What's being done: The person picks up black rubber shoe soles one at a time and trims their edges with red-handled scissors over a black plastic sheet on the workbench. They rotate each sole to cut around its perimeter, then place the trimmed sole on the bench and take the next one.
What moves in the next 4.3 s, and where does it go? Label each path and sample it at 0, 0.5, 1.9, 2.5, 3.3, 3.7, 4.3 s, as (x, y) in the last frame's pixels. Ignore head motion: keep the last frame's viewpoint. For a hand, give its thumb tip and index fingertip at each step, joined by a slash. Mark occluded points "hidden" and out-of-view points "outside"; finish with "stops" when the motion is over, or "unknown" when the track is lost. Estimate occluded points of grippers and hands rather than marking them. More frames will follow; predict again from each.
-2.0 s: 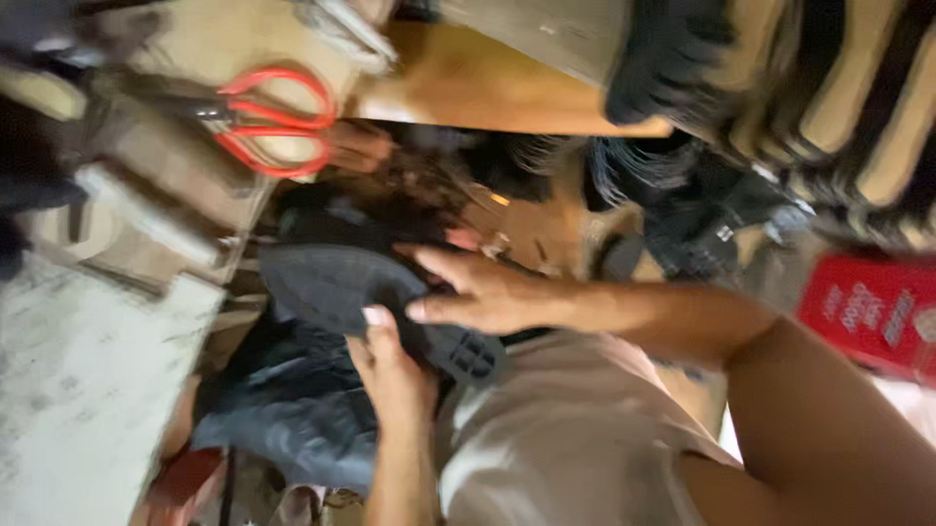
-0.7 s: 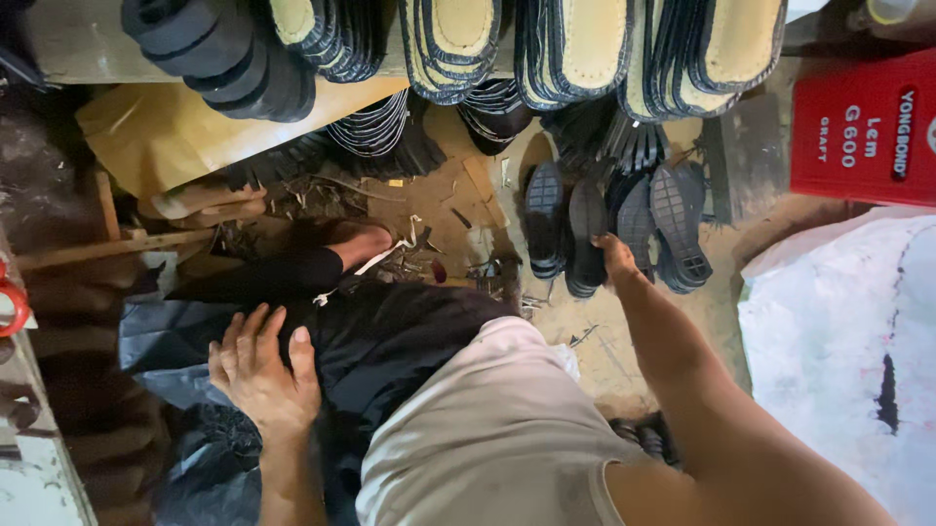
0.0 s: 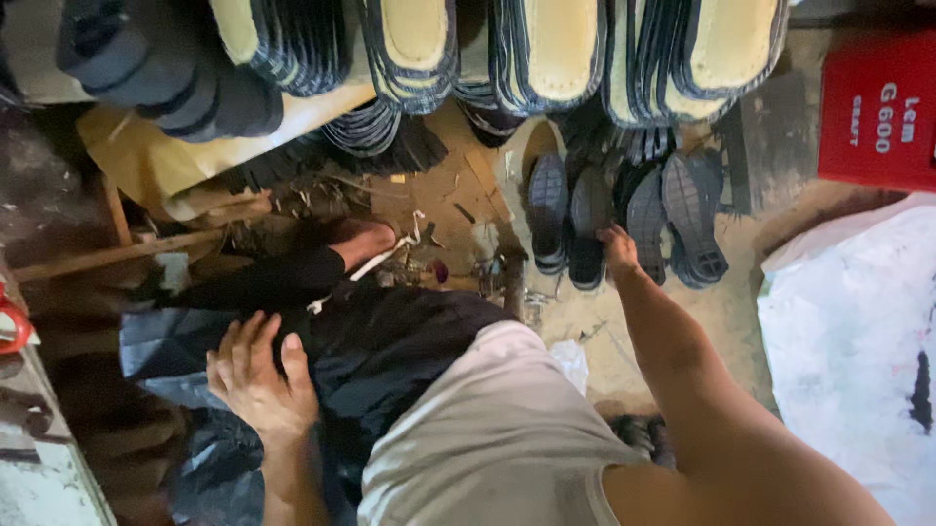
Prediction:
stack of black rubber soles: (643, 216) (643, 216) (739, 142) (754, 158) hidden hidden hidden
stack of black rubber soles: (588, 224) (646, 151) (646, 151) (646, 151) hidden hidden hidden
left hand: (295, 311)/(274, 292) (293, 306)/(272, 286) (157, 85)/(105, 51) outside unknown
right hand: (588, 209)/(588, 195) (595, 193)/(608, 176) (715, 89)/(749, 110) (550, 155)/(597, 204) unknown

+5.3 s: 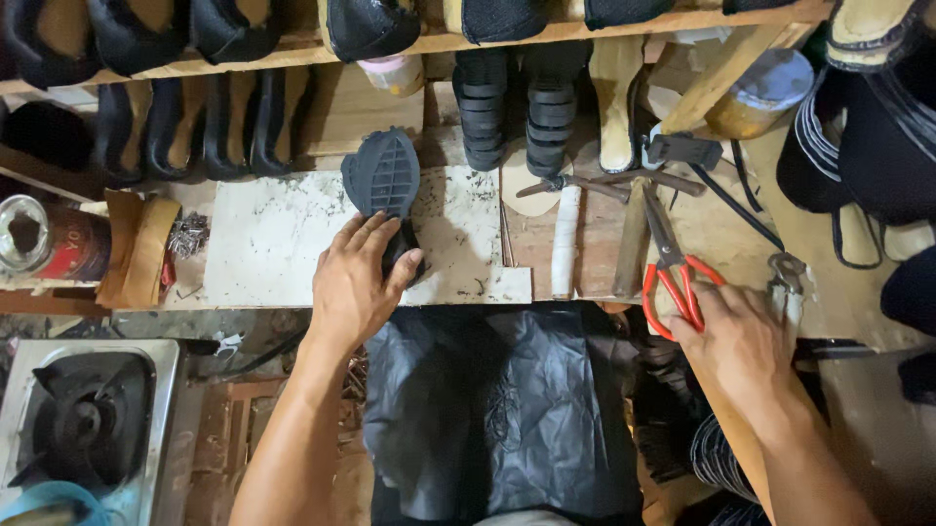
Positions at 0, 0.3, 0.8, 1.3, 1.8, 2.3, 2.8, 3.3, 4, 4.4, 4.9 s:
red-handled scissors: (673, 266) (674, 266) (699, 360) (590, 438) (644, 479) (640, 491) (711, 359) (716, 388) (687, 489) (562, 444) (551, 441)
black rubber shoe sole: hidden (400, 252) (322, 333) (522, 385) (643, 417) (632, 436) (665, 381) (664, 390) (672, 448) (518, 422) (476, 400)
stack of black rubber soles: (386, 190) (384, 216) stops
black plastic sheet: (497, 406) (497, 406) (497, 406) (497, 406) (493, 409) (479, 423) (461, 400) (450, 419) (475, 442) (485, 413) (485, 413)
left hand: (413, 256)/(391, 222) (387, 234)/(382, 219) (316, 381)/(296, 310) (452, 484)/(435, 422) (380, 432)/(369, 410) (352, 451)/(337, 426) (307, 366)/(278, 337) (294, 412)/(280, 387) (416, 459)/(402, 420) (457, 451)/(467, 412) (454, 394)/(448, 377)
right hand: (674, 321)/(696, 288) (682, 311)/(696, 272) (672, 411)/(682, 381) (552, 484)/(567, 445) (620, 490)/(643, 481) (621, 494)/(634, 483) (673, 388)/(697, 391) (674, 416)/(698, 411) (660, 492)/(682, 486) (540, 480)/(550, 455) (540, 468)/(552, 445)

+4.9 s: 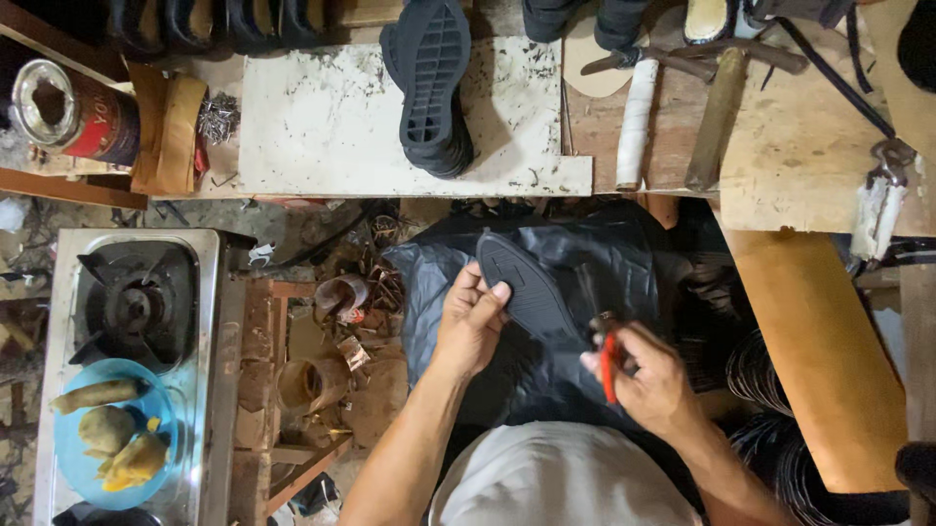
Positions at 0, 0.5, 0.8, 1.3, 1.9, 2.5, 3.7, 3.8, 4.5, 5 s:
red-handled scissors: (603, 336) (591, 347) (586, 348) (578, 347) (588, 339) (567, 323) (599, 351) (606, 353) (615, 354) (615, 361)
black rubber shoe sole: (526, 292) (520, 289) (518, 296) (514, 307) (510, 306) (517, 315) (504, 321) (503, 323) (499, 327) (496, 330)
left hand: (504, 285)/(498, 269) (489, 284)/(485, 265) (493, 292)/(490, 271) (493, 302)/(491, 274) (489, 301)/(491, 274) (501, 310)/(508, 284) (494, 317)/(506, 294) (490, 321)/(502, 297) (486, 328)/(503, 298) (490, 335)/(507, 278)
right hand: (588, 362)/(600, 342) (575, 381)/(601, 332) (570, 386)/(592, 341) (567, 393)/(590, 344) (568, 379)/(590, 352) (549, 368)/(579, 313) (589, 399)/(613, 350) (598, 401)/(622, 353) (610, 406)/(623, 345) (613, 420)/(620, 345)

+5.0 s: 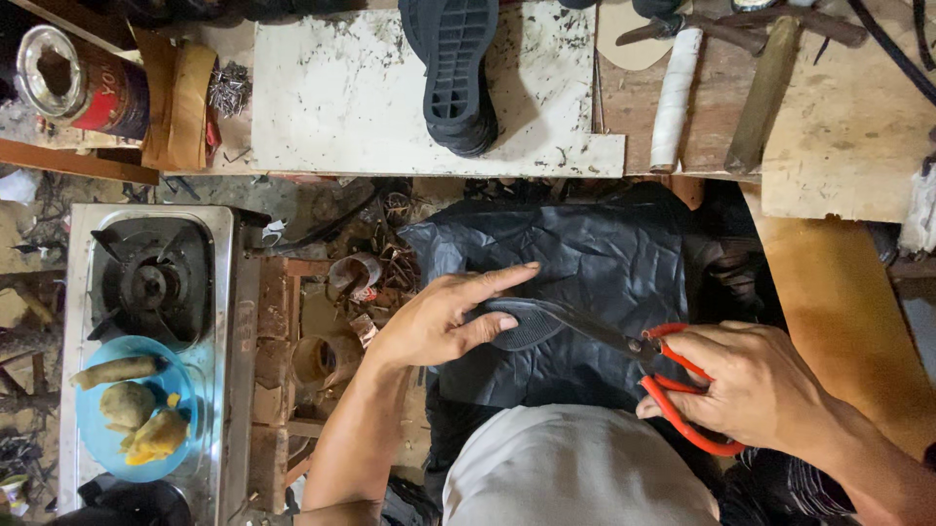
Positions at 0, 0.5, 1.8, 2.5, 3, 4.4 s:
red-handled scissors: (643, 354) (651, 366) (608, 285) (601, 354) (602, 357) (596, 380)
black rubber shoe sole: (524, 321) (519, 329) (534, 317) (488, 286) (482, 290) (520, 314)
left hand: (516, 325)/(536, 267) (510, 334)/(537, 269) (532, 420)/(553, 400) (483, 297)/(463, 261) (483, 308)/(461, 264) (522, 312)/(512, 266)
right hand: (640, 413)/(649, 338) (660, 426)/(667, 371) (576, 333)/(586, 309) (584, 403)/(612, 347) (591, 397)/(611, 361) (583, 402)/(596, 398)

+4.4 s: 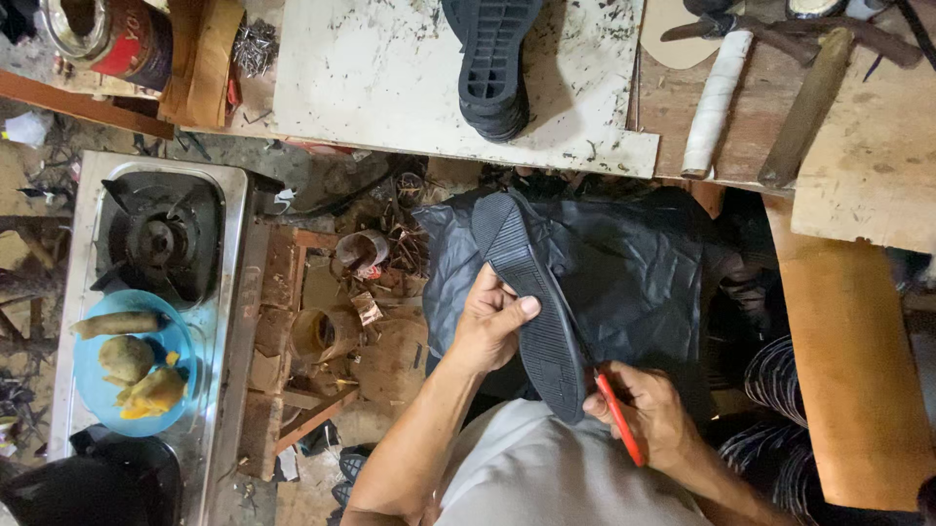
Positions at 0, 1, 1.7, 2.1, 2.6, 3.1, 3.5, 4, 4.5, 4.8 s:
red-handled scissors: (600, 380) (582, 345) (612, 359) (610, 356) (622, 367) (632, 365) (617, 345) (620, 349) (599, 326) (585, 324)
black rubber shoe sole: (532, 307) (523, 291) (517, 302) (522, 310) (519, 319) (513, 318) (519, 288) (504, 297) (520, 333) (526, 328)
left hand: (534, 305)/(528, 258) (509, 287)/(512, 274) (510, 311)/(517, 285) (526, 328)/(529, 258) (524, 344)/(535, 252) (524, 347)/(538, 251) (509, 297)/(498, 264) (498, 304)/(498, 264) (445, 250)/(485, 220) (453, 243)/(506, 216)
right hand: (585, 401)/(597, 398) (564, 381)/(597, 360) (603, 410)/(628, 368) (598, 415)/(619, 345) (611, 424)/(634, 352) (624, 419)/(648, 359) (597, 392)/(632, 335) (604, 402)/(639, 359) (584, 371)/(600, 337) (563, 378)/(573, 346)

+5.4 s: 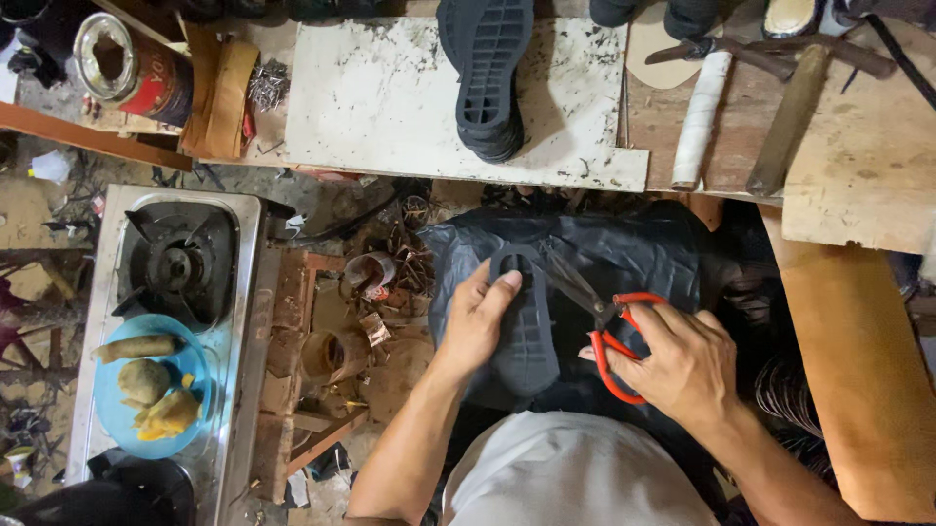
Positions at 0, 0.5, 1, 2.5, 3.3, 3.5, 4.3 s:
red-handled scissors: (603, 314) (619, 329) (620, 331) (600, 332) (609, 350) stops
black rubber shoe sole: (524, 321) (517, 337) (514, 346) (545, 312) (525, 296) stops
left hand: (512, 279)/(527, 267) (524, 306)/(539, 302) (531, 318)/(546, 319) (531, 294)/(536, 280) (505, 280)/(515, 269) (508, 277)/(516, 262) (506, 280)/(514, 274)
right hand: (592, 353)/(631, 313) (621, 376)/(648, 325) (625, 379)/(652, 328) (585, 367)/(623, 334) (595, 395)/(630, 350) stops

